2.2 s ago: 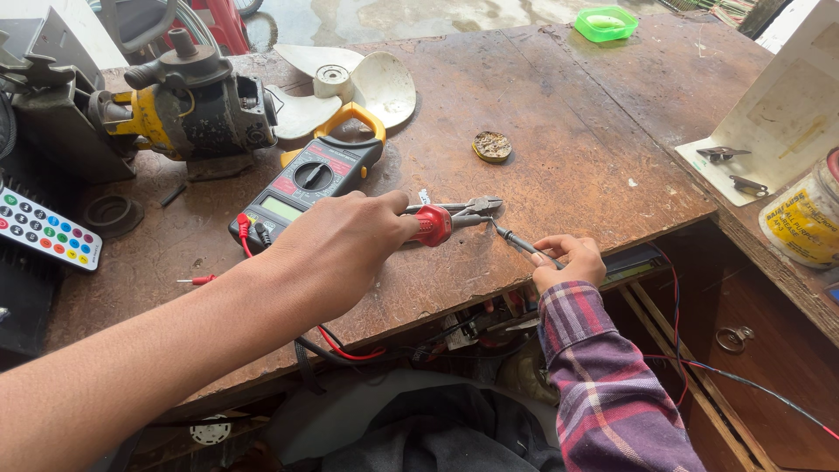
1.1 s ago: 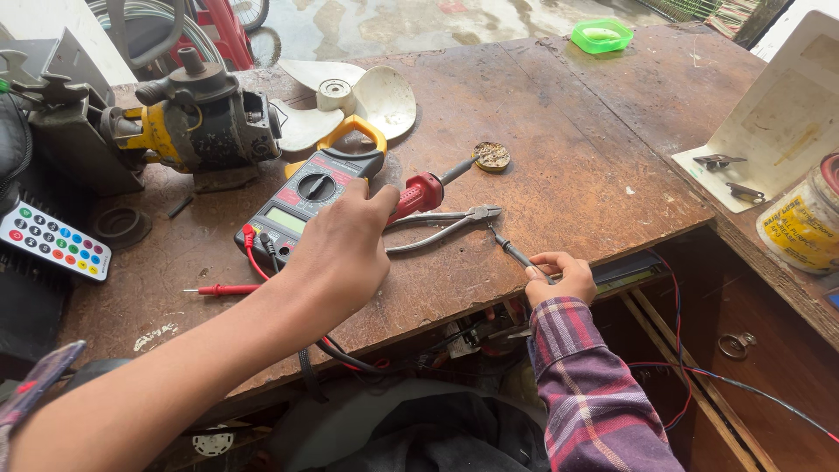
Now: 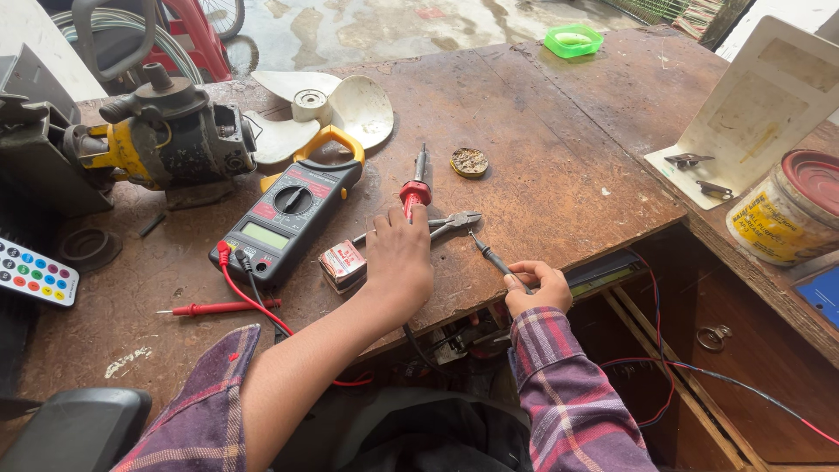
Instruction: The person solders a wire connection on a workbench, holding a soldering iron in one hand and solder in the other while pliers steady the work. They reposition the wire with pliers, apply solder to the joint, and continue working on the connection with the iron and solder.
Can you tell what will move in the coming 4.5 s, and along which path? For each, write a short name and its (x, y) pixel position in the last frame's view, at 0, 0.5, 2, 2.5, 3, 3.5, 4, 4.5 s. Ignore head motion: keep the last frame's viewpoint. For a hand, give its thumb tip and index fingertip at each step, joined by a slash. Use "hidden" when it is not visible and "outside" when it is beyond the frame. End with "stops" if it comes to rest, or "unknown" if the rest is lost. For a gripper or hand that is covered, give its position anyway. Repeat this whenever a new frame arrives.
red-handled soldering iron: (416, 195) (410, 201) (411, 200) (427, 198) (431, 198) (430, 201) (442, 193) (423, 211)
black multimeter probe: (498, 262) (496, 263) (494, 263) (493, 265) (526, 280) (543, 278) (524, 285) (516, 284)
left hand: (413, 261)/(411, 216) (425, 274)/(420, 219) (439, 267)/(406, 239) (434, 265)/(419, 240) (437, 268)/(421, 241) (443, 264)/(425, 246) (422, 281)/(415, 250) (399, 274)/(393, 263)
right hand: (509, 281)/(513, 270) (507, 280)/(513, 272) (505, 282)/(511, 273) (499, 286)/(508, 279) (531, 301)/(537, 300) (546, 304)/(552, 305) (524, 302)/(533, 303) (515, 303)/(524, 301)

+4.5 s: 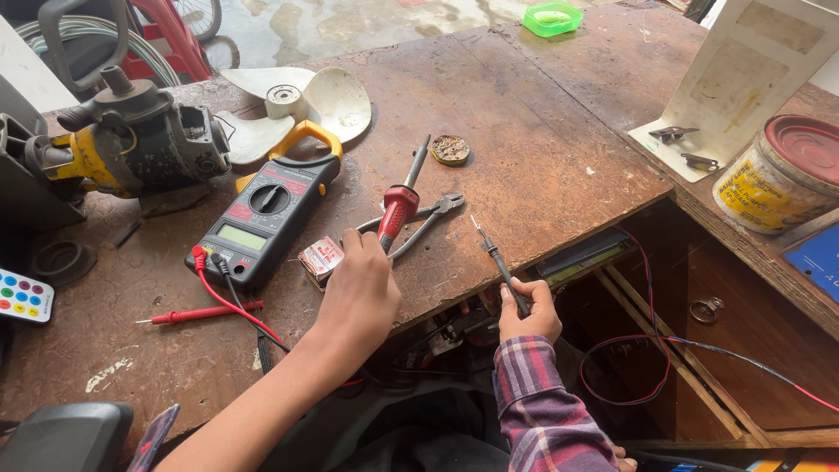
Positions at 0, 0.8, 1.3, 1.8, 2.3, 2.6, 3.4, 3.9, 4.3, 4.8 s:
red-handled soldering iron: (400, 202) (393, 197) (389, 200) (386, 200) (425, 187) (421, 186) (412, 189) stops
black multimeter probe: (503, 270) (507, 273) (508, 277) (503, 279) (505, 279) (514, 278) (534, 268) (543, 262) (539, 246) (537, 240)
left hand: (379, 268)/(373, 257) (424, 262)/(395, 242) (433, 271)/(394, 230) (438, 276)/(404, 232) (438, 263)/(429, 218) (455, 269)/(432, 225) (485, 268)/(473, 243) (502, 263)/(484, 233) (546, 269)/(536, 257) (542, 259)/(532, 253)
right hand: (503, 289)/(512, 287) (509, 308)/(511, 294) (507, 313)/(511, 305) (504, 314)/(506, 307) (504, 316)/(508, 309) (513, 314)/(516, 306) (532, 303)/(539, 298) (535, 290)/(549, 284) (534, 277)/(547, 274) (530, 296)/(537, 283)

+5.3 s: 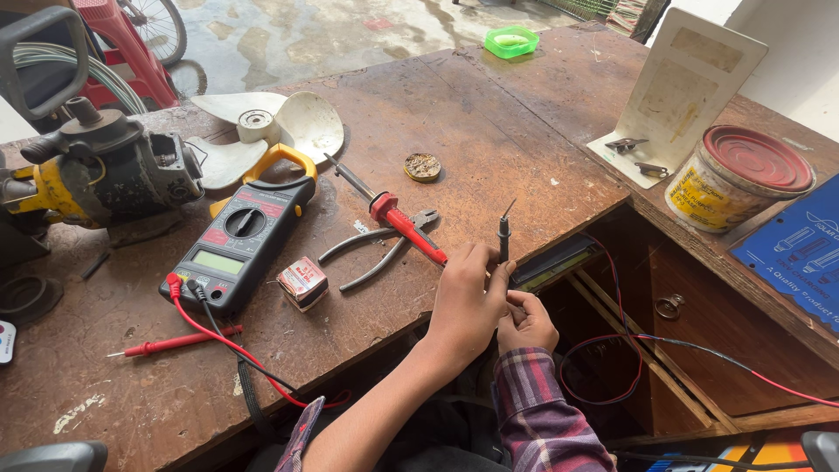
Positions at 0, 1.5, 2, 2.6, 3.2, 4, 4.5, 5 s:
black multimeter probe: (503, 249) (485, 260) (462, 260) (412, 258) (411, 268) (405, 268) (405, 265) (411, 268)
left hand: (509, 267)/(499, 265) (476, 276)/(482, 262) (458, 274)/(460, 263) (412, 268)/(422, 256) (342, 245)/(337, 237) (341, 245)/(323, 236) (425, 274)/(415, 279) (410, 287)/(418, 271)
right hand: (501, 306)/(504, 295) (484, 292)/(489, 286) (468, 286)/(475, 286) (429, 291)/(435, 288) (426, 289)/(429, 289) (429, 289)/(430, 292) (432, 286)/(441, 291) (431, 291)/(440, 293)

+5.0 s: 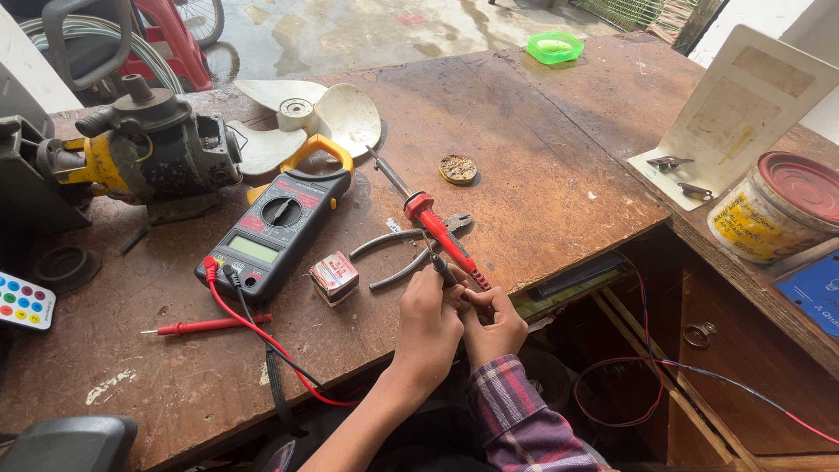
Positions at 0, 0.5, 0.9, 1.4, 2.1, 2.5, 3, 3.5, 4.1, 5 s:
red-handled soldering iron: (419, 208) (419, 208) (419, 208) (419, 208) (419, 208) (419, 208) (422, 205) (473, 185) (505, 198) (499, 200)
black multimeter probe: (444, 273) (448, 269) (436, 260) (427, 252) (435, 252) (450, 264) (458, 262) (478, 259) (487, 260) (453, 239)
left hand: (446, 293)/(456, 277) (451, 293)/(461, 275) (450, 269)/(452, 261) (437, 254)/(438, 265) (445, 261)/(437, 269) (423, 270)/(410, 260) (473, 244)/(450, 267) (496, 247)/(477, 249) (527, 254)/(489, 248) (419, 273)/(399, 240)
right hand: (460, 297)/(469, 299) (470, 300)/(466, 289) (466, 297)/(465, 285) (454, 290)/(454, 286) (454, 294)/(452, 291) (456, 297)/(450, 300) (460, 297)/(450, 299) (463, 296)/(454, 295) (466, 294)/(456, 296) (465, 282)/(459, 286)

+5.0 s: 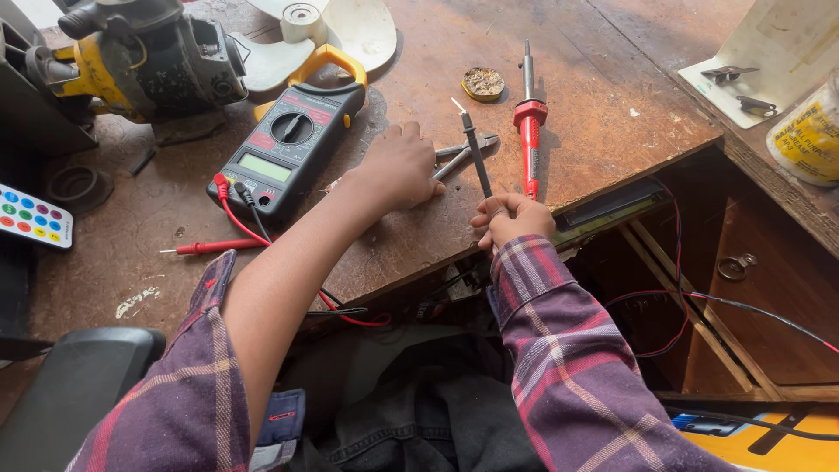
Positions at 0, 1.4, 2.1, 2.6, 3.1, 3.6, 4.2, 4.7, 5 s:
black multimeter probe: (477, 160) (518, 153) (507, 154) (498, 156) (485, 155) (486, 154) (486, 155) (478, 157) (467, 166)
metal pliers: (447, 156) (440, 76) (457, 111) (457, 117) (436, 115) (434, 114) (442, 116) (422, 115) (412, 125)
left hand: (440, 195)/(419, 161) (408, 122)/(405, 110) (425, 163)/(418, 172) (432, 167)/(415, 169) (394, 169)/(389, 164) (395, 176)/(392, 164) (396, 174)/(396, 156) (374, 163)/(370, 137) (362, 171)/(360, 145)
right hand: (489, 207)/(482, 211) (506, 187)/(501, 190) (501, 189)/(497, 192) (495, 190)/(492, 193) (487, 190)/(486, 193) (488, 190)/(487, 194) (487, 192)/(483, 195) (479, 197)/(479, 197) (471, 209)/(465, 186)

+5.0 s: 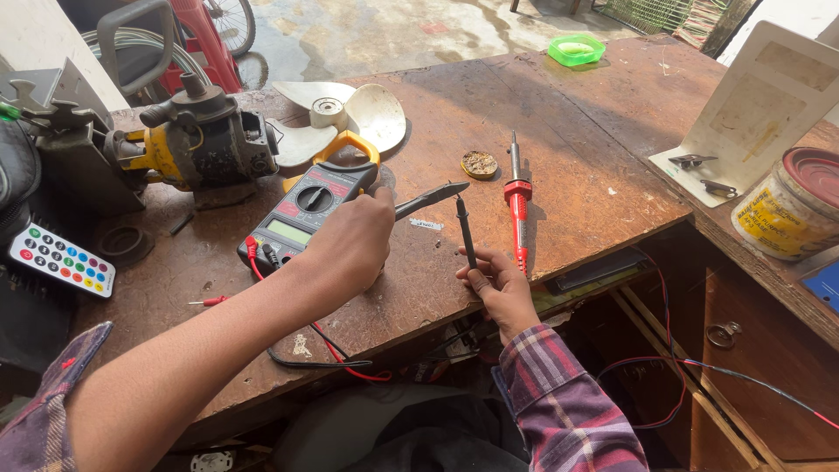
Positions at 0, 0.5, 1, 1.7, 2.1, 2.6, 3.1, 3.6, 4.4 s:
black multimeter probe: (465, 235) (470, 260) (472, 268) (475, 276) (476, 277) (483, 270) (489, 267) (487, 265) (473, 260)
metal pliers: (419, 203) (418, 235) (416, 243) (419, 253) (417, 260) (431, 258) (439, 253) (436, 252) (420, 245)
left hand: (375, 238)/(374, 216) (368, 264)/(370, 243) (368, 268)/(370, 248) (361, 261)/(368, 251) (362, 274)/(369, 264) (377, 297)/(383, 281) (381, 290)/(391, 266) (385, 290)/(393, 269) (367, 279)/(373, 263)
right hand: (468, 273)/(463, 252) (465, 281)/(462, 278) (473, 287)/(467, 288) (475, 293)/(466, 288) (477, 298)/(466, 287) (482, 292)/(466, 276) (482, 289)/(471, 277) (483, 292)/(470, 276) (477, 284)/(466, 279)

